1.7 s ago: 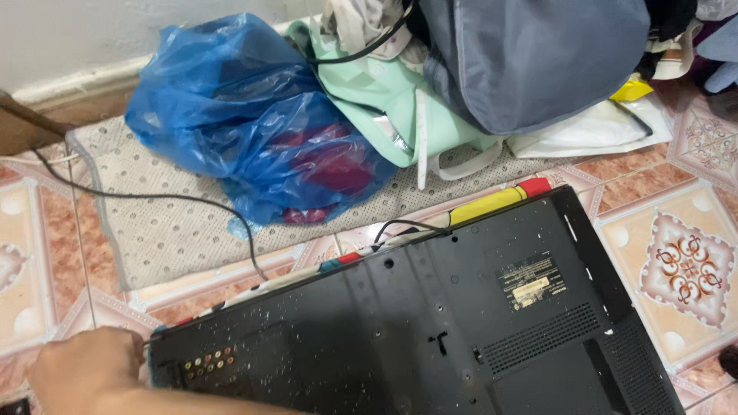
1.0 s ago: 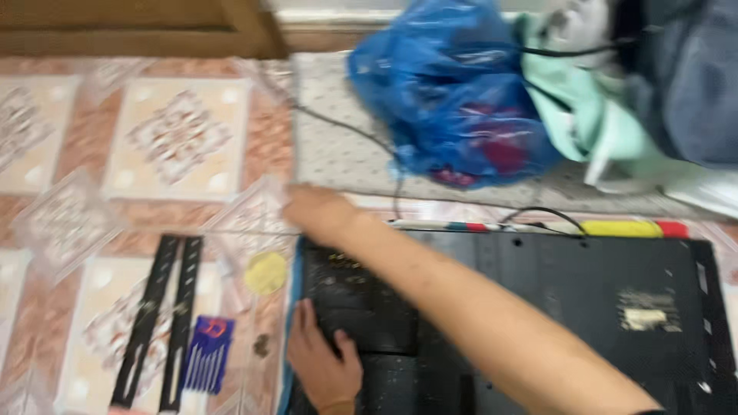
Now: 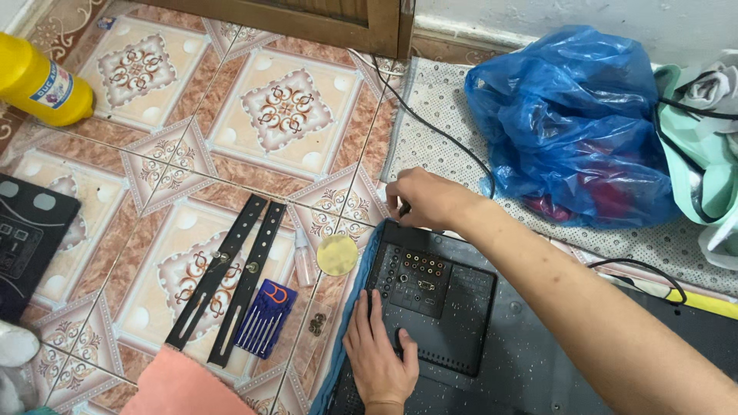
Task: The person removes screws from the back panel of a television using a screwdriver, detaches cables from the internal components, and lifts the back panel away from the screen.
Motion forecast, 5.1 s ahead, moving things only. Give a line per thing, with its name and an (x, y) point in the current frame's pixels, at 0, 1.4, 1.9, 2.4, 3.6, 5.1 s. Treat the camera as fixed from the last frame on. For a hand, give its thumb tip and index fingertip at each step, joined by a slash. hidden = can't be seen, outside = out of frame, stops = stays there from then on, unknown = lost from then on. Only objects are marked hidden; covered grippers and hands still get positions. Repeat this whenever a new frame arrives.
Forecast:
black-handled screwdriver: (404, 209) (658, 300) (616, 296) (610, 292) (600, 283) hidden
right hand: (411, 216)/(400, 221) (659, 300)/(658, 301) (615, 301)/(625, 311) (623, 285)/(627, 301) (613, 302)/(617, 295) (625, 298)/(621, 300)

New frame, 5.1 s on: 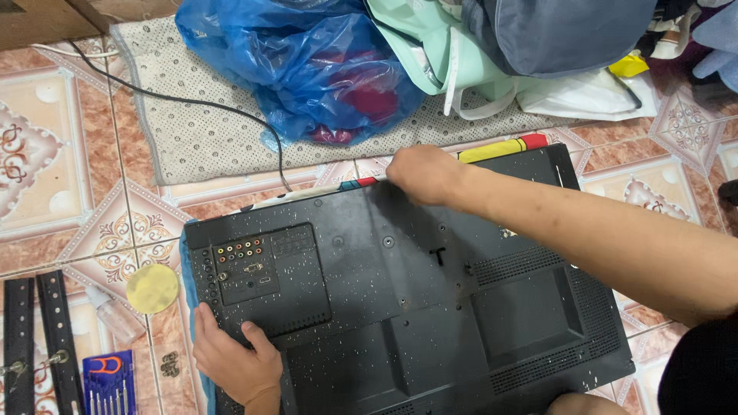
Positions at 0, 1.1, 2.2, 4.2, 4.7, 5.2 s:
right hand: (416, 180)/(417, 182) (407, 174)/(437, 178) (423, 186)/(418, 191) (371, 184)/(393, 181) (389, 179)/(391, 177) (409, 178)/(396, 172)

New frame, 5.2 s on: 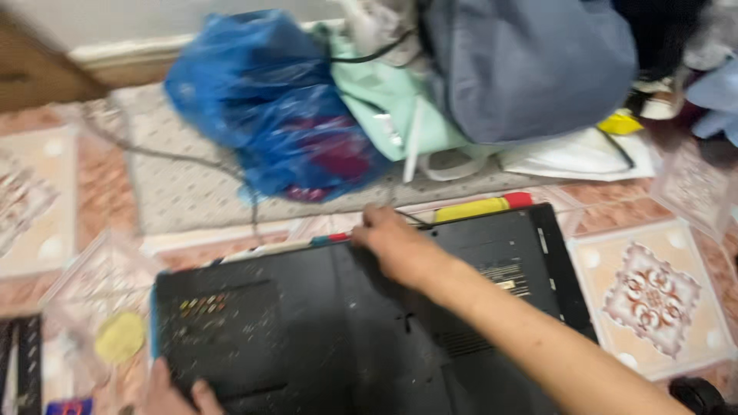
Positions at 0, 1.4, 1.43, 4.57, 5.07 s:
black-handled screwdriver: hidden (368, 242) (368, 243) (431, 232) (439, 225)
left hand: (208, 386)/(170, 365) (197, 389)/(152, 370) (196, 389)/(151, 370) unknown
right hand: (379, 244)/(366, 237) (370, 252)/(374, 232) (369, 250)/(376, 234) (441, 234)/(444, 234) (428, 222)/(450, 221)

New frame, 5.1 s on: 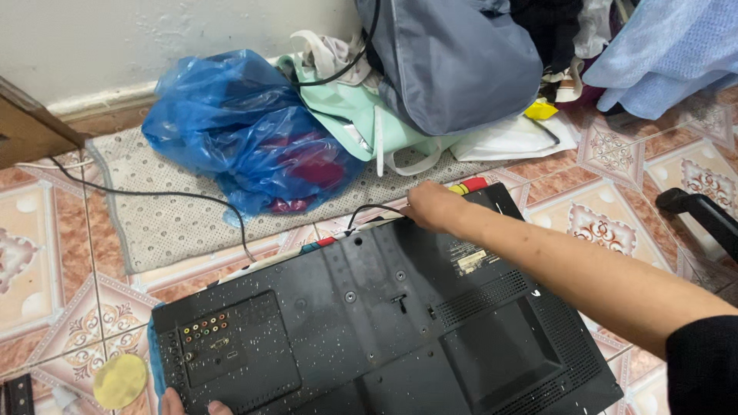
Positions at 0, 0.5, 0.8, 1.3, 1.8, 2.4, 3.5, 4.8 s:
right hand: (401, 214)/(419, 211) (396, 231)/(412, 216) (410, 215)/(407, 202) (415, 213)/(415, 208) (416, 214)/(408, 207) (415, 226)/(405, 206) (401, 213)/(421, 202) (420, 226)/(400, 199)

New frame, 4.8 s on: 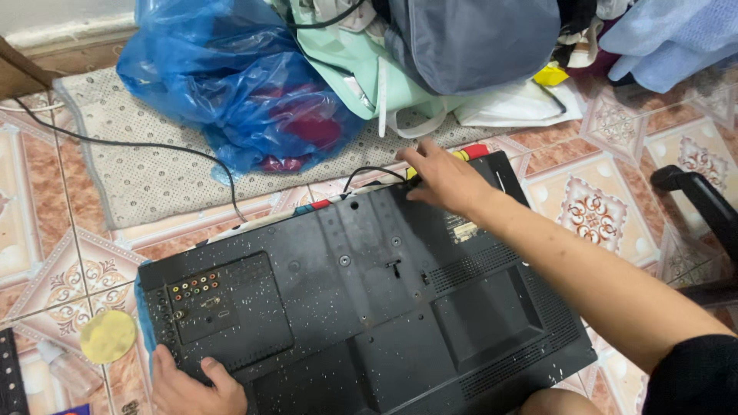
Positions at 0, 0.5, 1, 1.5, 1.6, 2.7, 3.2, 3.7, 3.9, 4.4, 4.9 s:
black-handled screwdriver: (414, 181) (415, 180) (412, 181) (412, 174) (423, 172) (596, 313) (572, 297) (576, 294) (589, 302) (602, 315) (605, 316)
left hand: (201, 360)/(162, 349) (203, 359)/(162, 348) (198, 362)/(157, 351) (192, 360)/(151, 352) (196, 362)/(153, 355) outside (226, 382)/(201, 414) (294, 414)/outside outside outside outside
right hand: (421, 193)/(402, 163) (423, 189)/(408, 169) (415, 186)/(418, 168) (424, 177)/(422, 173) (452, 179)/(434, 180) (588, 308)/(585, 320) (559, 299)/(563, 302) (570, 303)/(572, 300) (575, 307)/(582, 310) (582, 314)/(580, 320) (579, 321)/(590, 326)

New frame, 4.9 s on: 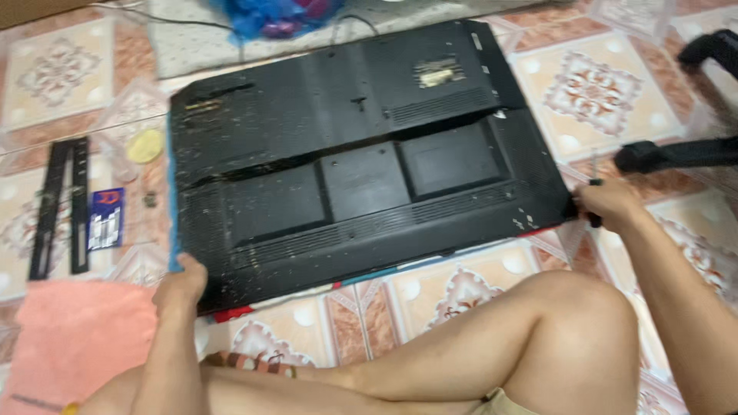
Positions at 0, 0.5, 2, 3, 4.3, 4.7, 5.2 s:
black-handled screwdriver: (595, 186) (598, 180) (626, 197) (614, 190) (592, 187) stops
left hand: (182, 257)/(173, 293) (168, 254)/(173, 290) (456, 252)/(433, 196) (454, 253)/(431, 197) (482, 242)/(476, 199) (551, 227)/(562, 190) (550, 225)/(553, 189)
right hand: (568, 197)/(577, 197) (574, 185)/(577, 189) (617, 201)/(611, 194) (607, 198)/(604, 200) (600, 196)/(595, 185) (602, 189)/(598, 184) (599, 192)/(601, 184)

